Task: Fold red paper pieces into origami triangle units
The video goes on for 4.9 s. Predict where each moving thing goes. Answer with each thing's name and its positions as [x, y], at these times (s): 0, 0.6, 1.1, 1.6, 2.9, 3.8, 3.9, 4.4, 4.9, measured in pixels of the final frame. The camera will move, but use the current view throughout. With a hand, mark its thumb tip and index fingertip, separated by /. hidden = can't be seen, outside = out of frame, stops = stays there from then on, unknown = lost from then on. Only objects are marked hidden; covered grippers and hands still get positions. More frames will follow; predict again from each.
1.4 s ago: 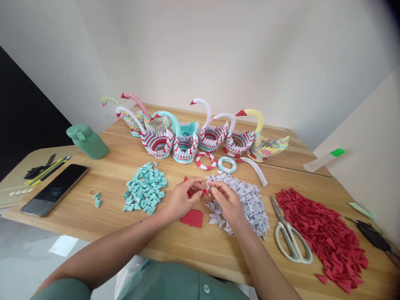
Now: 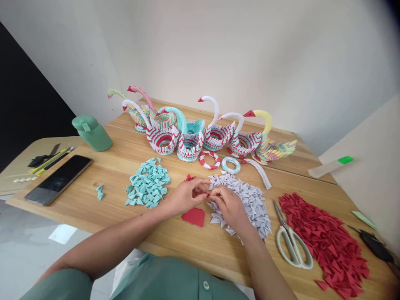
left hand: [207, 196]/[212, 184] [204, 193]/[210, 181] [205, 194]/[211, 182] [206, 193]/[211, 182] [208, 193]/[213, 189] [205, 189]/[207, 195] [205, 189]/[206, 195] [207, 192]/[205, 198] [205, 191]/[203, 199]
right hand: [213, 195]/[211, 199] [210, 191]/[208, 190] [212, 190]/[211, 188] [212, 190]/[212, 189] [216, 191]/[215, 180] [207, 194]/[208, 185] [208, 193]/[208, 186] [210, 192]/[209, 194] [210, 193]/[209, 195]

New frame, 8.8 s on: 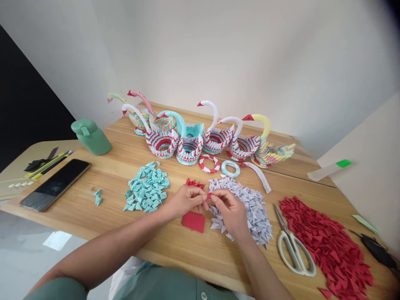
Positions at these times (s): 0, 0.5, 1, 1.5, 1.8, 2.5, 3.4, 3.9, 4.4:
left hand: [210, 196]/[207, 206] [210, 201]/[212, 204] [210, 194]/[205, 200] [208, 197]/[209, 199] [208, 199]/[211, 201] [209, 196]/[209, 201] [209, 195]/[209, 197] [207, 194]/[209, 193] [209, 196]/[211, 197]
right hand: [213, 196]/[212, 197] [215, 193]/[215, 195] [214, 197]/[210, 196] [217, 197]/[209, 192] [214, 197]/[210, 197] [217, 197]/[212, 199] [218, 202]/[209, 195] [306, 260]/[301, 250] [292, 249]/[296, 231]

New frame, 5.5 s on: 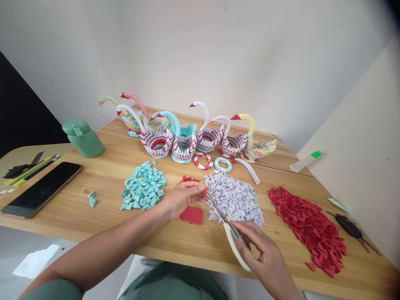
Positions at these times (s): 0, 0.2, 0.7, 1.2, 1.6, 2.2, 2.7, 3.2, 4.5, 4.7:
white-handled scissors: [230, 231] [227, 227] [229, 232] [229, 232] [228, 230] [228, 230] [217, 222] [222, 228] [227, 229] [226, 228]
left hand: [207, 188]/[208, 189] [208, 190]/[208, 190] [205, 185]/[207, 187] [205, 185]/[206, 187] [205, 186]/[206, 189] [206, 185]/[206, 187] [204, 184]/[204, 186] [200, 180]/[202, 182] [202, 183]/[204, 184] [203, 183]/[205, 185]
right hand: [237, 238]/[229, 224] [235, 237]/[228, 220] [236, 239]/[228, 225] [236, 238]/[228, 226] [235, 237]/[227, 225] [234, 235]/[227, 224] [225, 229]/[219, 216] [228, 235]/[221, 221] [233, 236]/[225, 224] [231, 236]/[224, 224]

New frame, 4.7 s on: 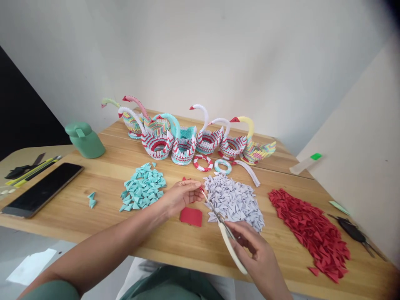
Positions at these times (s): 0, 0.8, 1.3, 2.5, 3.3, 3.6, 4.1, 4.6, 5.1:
small folded red paper piece: [202, 188] [198, 182] [217, 210] [223, 250] [241, 231] [229, 239] [218, 254] [207, 223] [205, 217]
white-handled scissors: [226, 229] [259, 233] [282, 237] stops
left hand: [202, 184]/[205, 186] [199, 179]/[199, 181] [221, 205]/[218, 207] [221, 253]/[221, 250] [241, 233]/[237, 235] [229, 241]/[228, 247] [216, 255]/[215, 260] [205, 218]/[203, 226] [203, 210]/[201, 217]
right hand: [231, 237]/[224, 225] [264, 234]/[260, 222] [268, 240]/[260, 227] [232, 255]/[224, 254] [248, 232]/[243, 233] [238, 241]/[231, 245] [227, 257]/[218, 260] [214, 226]/[209, 228] [214, 222]/[205, 218]

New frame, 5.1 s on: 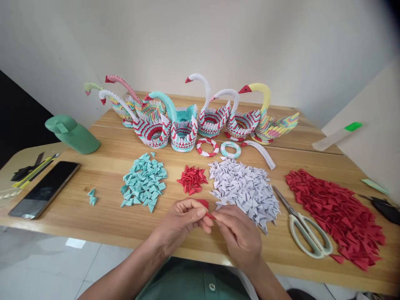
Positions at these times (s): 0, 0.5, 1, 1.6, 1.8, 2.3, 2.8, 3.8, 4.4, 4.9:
small folded red paper piece: [209, 215] [211, 216] [209, 222] [209, 228] [210, 230] [208, 228] [208, 222] [209, 219] [208, 215] [192, 208]
left hand: [206, 209]/[205, 215] [206, 216]/[207, 219] [205, 220]/[205, 221] [206, 229]/[208, 225] [205, 230]/[208, 231] [206, 227]/[206, 226] [204, 223]/[208, 228] [207, 219]/[207, 222] [204, 217]/[204, 218] [193, 206]/[194, 209]
right hand: [220, 219]/[210, 216] [215, 216]/[211, 215] [211, 224]/[208, 221] [210, 230]/[208, 219] [212, 230]/[207, 223] [215, 227]/[210, 230] [214, 221]/[210, 226] [215, 219]/[209, 221] [214, 218]/[209, 214] [222, 230]/[212, 226]

